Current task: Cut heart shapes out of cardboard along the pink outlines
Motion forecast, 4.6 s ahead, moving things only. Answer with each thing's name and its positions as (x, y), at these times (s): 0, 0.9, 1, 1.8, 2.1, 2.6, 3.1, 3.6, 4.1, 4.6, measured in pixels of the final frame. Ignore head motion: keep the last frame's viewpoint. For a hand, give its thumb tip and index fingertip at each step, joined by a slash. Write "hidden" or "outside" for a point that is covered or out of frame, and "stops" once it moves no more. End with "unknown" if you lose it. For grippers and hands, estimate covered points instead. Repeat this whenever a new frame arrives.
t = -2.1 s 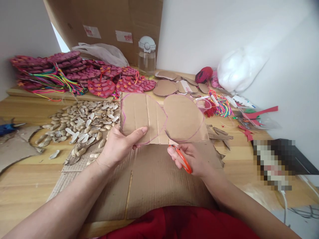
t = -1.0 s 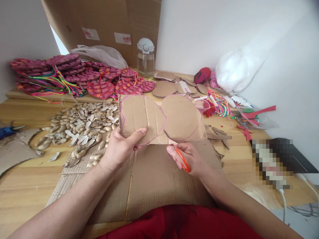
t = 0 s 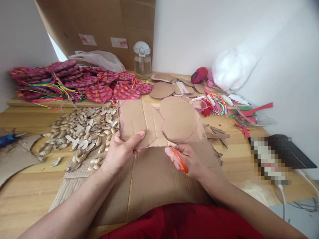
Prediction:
left hand: (145, 134)/(142, 134) (146, 134)/(143, 132) (146, 134)/(142, 132) (150, 136)/(146, 138) (150, 137)/(146, 139) (150, 136)/(147, 137) (136, 125)/(138, 122) (146, 133)/(139, 121) stops

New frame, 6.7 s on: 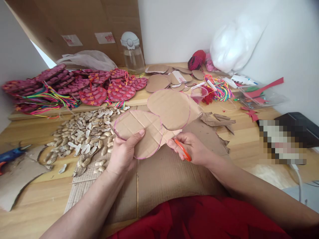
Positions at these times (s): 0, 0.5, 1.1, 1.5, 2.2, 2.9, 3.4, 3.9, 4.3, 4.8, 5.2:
left hand: (145, 130)/(139, 121) (145, 131)/(139, 123) (146, 131)/(138, 122) (150, 132)/(142, 121) (149, 133)/(141, 121) (149, 133)/(139, 120) (152, 135)/(137, 117) (149, 134)/(136, 119) (152, 137)/(158, 133) (155, 144)/(160, 142) (154, 140)/(156, 136)
right hand: (166, 144)/(179, 152) (166, 143)/(179, 151) (165, 143)/(177, 152) (167, 142)/(176, 154) (166, 143)/(174, 150) (165, 148)/(176, 153) (165, 149)/(177, 154) (164, 146)/(175, 151) (164, 145)/(173, 149) (165, 144)/(169, 148) (168, 141)/(176, 148)

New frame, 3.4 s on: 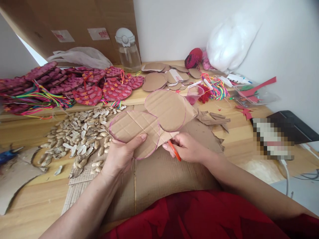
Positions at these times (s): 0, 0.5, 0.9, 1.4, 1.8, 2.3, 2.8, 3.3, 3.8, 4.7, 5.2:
left hand: (149, 135)/(133, 117) (146, 134)/(133, 119) (149, 137)/(155, 133) (152, 144)/(157, 142) (151, 140)/(153, 136) (148, 136)/(138, 120) (150, 135)/(139, 119) (149, 135)/(139, 119) stops
right hand: (162, 149)/(174, 153) (162, 146)/(172, 151) (161, 145)/(170, 149) (161, 144)/(166, 148) (165, 141)/(173, 148) (165, 146)/(174, 152) (165, 143)/(172, 149) (167, 144)/(176, 150) stops

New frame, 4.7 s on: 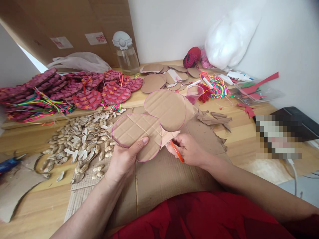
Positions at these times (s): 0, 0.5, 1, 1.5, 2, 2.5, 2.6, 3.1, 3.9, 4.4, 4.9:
cardboard piece with pink heart outlines: (156, 120) (157, 121) (137, 110) (141, 111) (145, 114) (143, 113) (141, 113) (142, 112) (140, 111) (151, 116) (156, 118)
orange-handled scissors: (174, 147) (175, 148) (170, 151) (169, 146) (169, 147) (169, 147) (169, 149) (170, 146) (168, 144) (182, 127) (178, 135)
left hand: (148, 137)/(138, 123) (148, 138)/(138, 124) (129, 127)/(118, 117) (136, 130)/(123, 119) (140, 134)/(129, 121) (139, 134)/(129, 122) (138, 133)/(127, 121) (138, 133)/(128, 122) (137, 132)/(128, 122) (147, 136)/(139, 125) (151, 138)/(141, 124)
right hand: (166, 146)/(177, 154) (168, 148)/(178, 152) (159, 160)/(173, 159) (162, 146)/(168, 157) (162, 147)/(169, 157) (163, 145)/(170, 157) (162, 147)/(170, 158) (163, 145)/(169, 157) (160, 145)/(171, 152) (169, 130)/(175, 131) (171, 137)/(176, 136)

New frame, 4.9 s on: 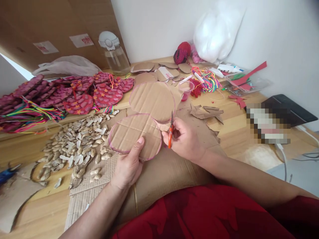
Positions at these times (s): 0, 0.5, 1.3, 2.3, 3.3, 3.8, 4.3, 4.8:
cardboard piece with pink heart outlines: (148, 117) (126, 110) (138, 113) (134, 114) (134, 115) (134, 115) (138, 115) (138, 115)
orange-handled scissors: (171, 131) (166, 139) (163, 142) stops
left hand: (144, 137)/(134, 124) (126, 131)/(114, 123) (135, 135)/(125, 123) (136, 137)/(126, 126) (139, 137)/(127, 125) (137, 138)/(126, 125) (141, 138)/(128, 124) (141, 139)/(128, 125)
right hand: (164, 134)/(168, 133) (158, 140)/(166, 143) (153, 142)/(163, 150) (153, 145)/(165, 152) (153, 145)/(167, 152) (153, 146)/(168, 152) (154, 145)/(168, 151) (155, 144)/(166, 151)

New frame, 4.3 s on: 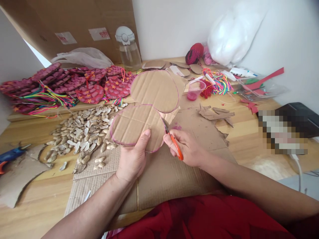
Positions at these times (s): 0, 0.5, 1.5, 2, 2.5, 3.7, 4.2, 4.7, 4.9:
cardboard piece with pink heart outlines: (149, 107) (149, 107) (151, 107) (153, 108) (154, 107) (154, 107) (154, 107) (157, 107) (157, 107)

